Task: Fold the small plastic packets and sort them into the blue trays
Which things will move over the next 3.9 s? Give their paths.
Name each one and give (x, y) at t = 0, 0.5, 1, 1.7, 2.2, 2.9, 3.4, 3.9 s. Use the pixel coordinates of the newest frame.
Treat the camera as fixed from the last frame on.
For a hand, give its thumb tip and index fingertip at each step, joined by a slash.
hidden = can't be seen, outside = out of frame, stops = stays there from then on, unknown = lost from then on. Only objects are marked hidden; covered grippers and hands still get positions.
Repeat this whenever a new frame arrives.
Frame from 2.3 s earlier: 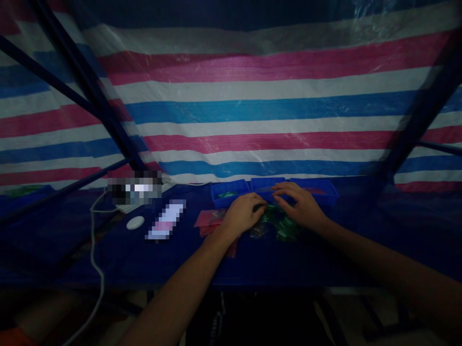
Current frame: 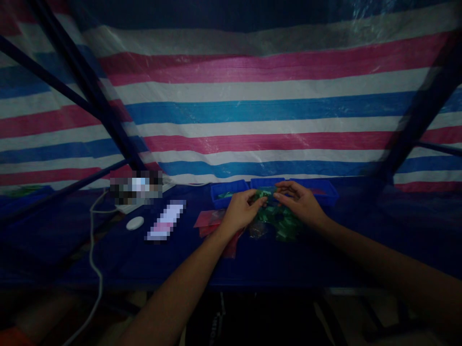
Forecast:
small green plastic packet: (267, 196) (274, 192) (266, 193) (269, 194) (266, 195) (268, 196) (269, 196) (249, 180)
left hand: (267, 199)/(267, 201) (271, 203)/(270, 189) (273, 206)/(268, 193) (268, 202)/(266, 192) (272, 205)/(274, 192) (268, 200)/(266, 190) (263, 198)/(267, 197) (248, 189)/(253, 182)
right hand: (277, 197)/(276, 189) (279, 194)/(282, 191) (278, 194)/(273, 195) (275, 201)/(274, 196) (276, 199)/(273, 192) (275, 202)/(275, 195) (280, 199)/(277, 198) (280, 198)/(272, 195)

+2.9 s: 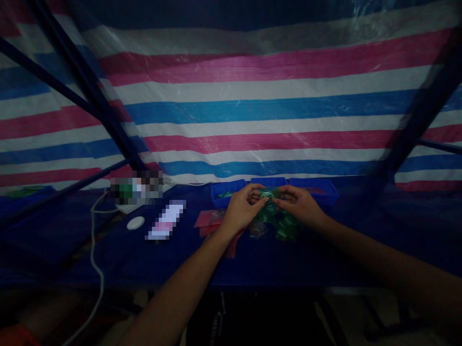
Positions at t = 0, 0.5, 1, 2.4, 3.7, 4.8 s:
small green plastic packet: (268, 196) (269, 196) (249, 179) hidden hidden hidden
left hand: (268, 200)/(266, 190) (263, 198)/(267, 196) (249, 189)/(253, 182) (262, 197)/(261, 185) (268, 198)/(266, 188) (269, 201)/(268, 200)

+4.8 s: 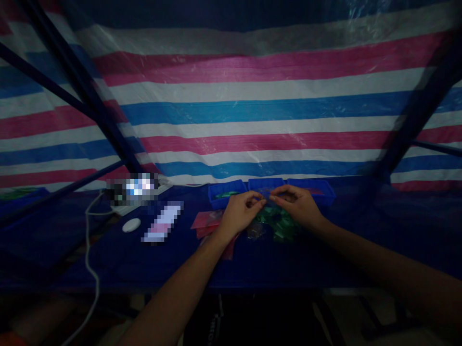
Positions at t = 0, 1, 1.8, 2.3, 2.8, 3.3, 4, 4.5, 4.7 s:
small clear plastic packet: (266, 197) (263, 201) (261, 199) (277, 185) (266, 189) (266, 189) hidden hidden hidden
small green plastic packet: hidden hidden hidden (265, 212) (264, 207) (262, 203) (266, 195) (264, 192) (263, 197)
left hand: (266, 202)/(266, 201) (270, 210)/(268, 190) (266, 201)/(262, 187) (273, 218)/(272, 209) (267, 208)/(270, 207) (265, 209)/(264, 209) (264, 201)/(261, 194) stops
right hand: (272, 200)/(272, 195) (271, 206)/(268, 198) (270, 207)/(270, 199) (281, 187)/(279, 183) (275, 196)/(269, 192) (270, 208)/(268, 200) (271, 204)/(272, 193) (277, 198)/(272, 199) (274, 199)/(273, 191)

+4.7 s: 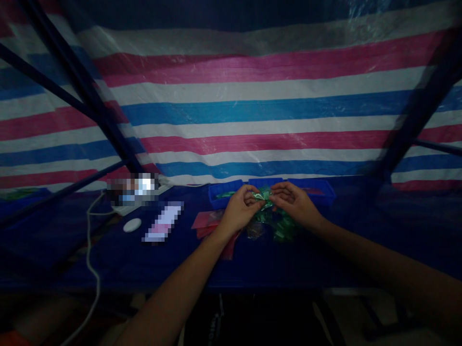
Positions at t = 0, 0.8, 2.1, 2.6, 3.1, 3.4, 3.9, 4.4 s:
small green plastic packet: (263, 197) (271, 195) (262, 195) (265, 197) (269, 197) (293, 175) (295, 174) (266, 195)
left hand: (266, 203)/(259, 194) (266, 201)/(262, 187) (272, 209)/(272, 199) (266, 203)/(268, 200) (270, 205)/(268, 199) (281, 225)/(279, 207) (275, 219)/(277, 212) (261, 199)/(263, 191)
right hand: (274, 199)/(273, 190) (275, 200)/(276, 194) (273, 200)/(272, 195) (274, 198)/(274, 195) (274, 200)/(273, 194) (295, 177)/(296, 170) (299, 179)/(291, 171) (273, 204)/(269, 189)

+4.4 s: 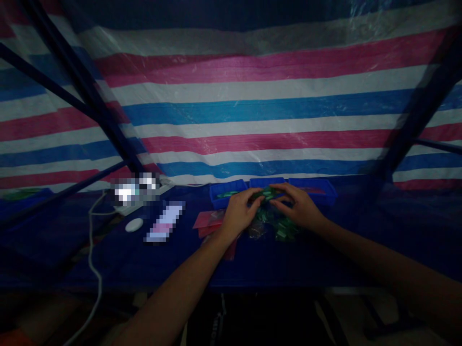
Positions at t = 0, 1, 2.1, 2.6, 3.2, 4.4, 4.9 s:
small green plastic packet: (267, 194) hidden (228, 195) stops
small green plastic packet: hidden (262, 215) (266, 203) (267, 198) (261, 198) (265, 197) (273, 196)
left hand: (262, 198)/(264, 191) (252, 193)/(252, 189) (270, 209)/(272, 198) (267, 201)/(266, 194) (267, 204)/(270, 193) (263, 203)/(265, 197) (266, 201)/(266, 192)
right hand: (274, 203)/(270, 188) (271, 217)/(265, 217) (275, 205)/(271, 199) (273, 205)/(271, 196) (273, 209)/(266, 199) (275, 200)/(274, 195) (276, 200)/(281, 194)

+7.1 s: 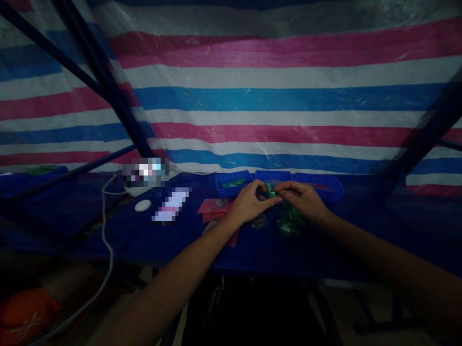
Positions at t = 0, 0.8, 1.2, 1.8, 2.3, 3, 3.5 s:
small green plastic packet: (271, 190) (239, 173) hidden hidden hidden (235, 184) (235, 184)
small clear plastic packet: hidden (259, 200) (257, 199) (258, 200) (261, 196) (267, 193) (271, 190)
left hand: (278, 200)/(269, 193) (241, 178)/(247, 171) (248, 184)/(247, 183) (260, 185)/(263, 182) (264, 187)/(268, 186) (267, 189)/(269, 185) (271, 195)/(270, 187)
right hand: (281, 193)/(277, 191) (281, 193)/(278, 191) (271, 215)/(264, 212) (269, 218)/(256, 214) (273, 206)/(261, 204) (275, 197)/(276, 185) (278, 194)/(279, 186)

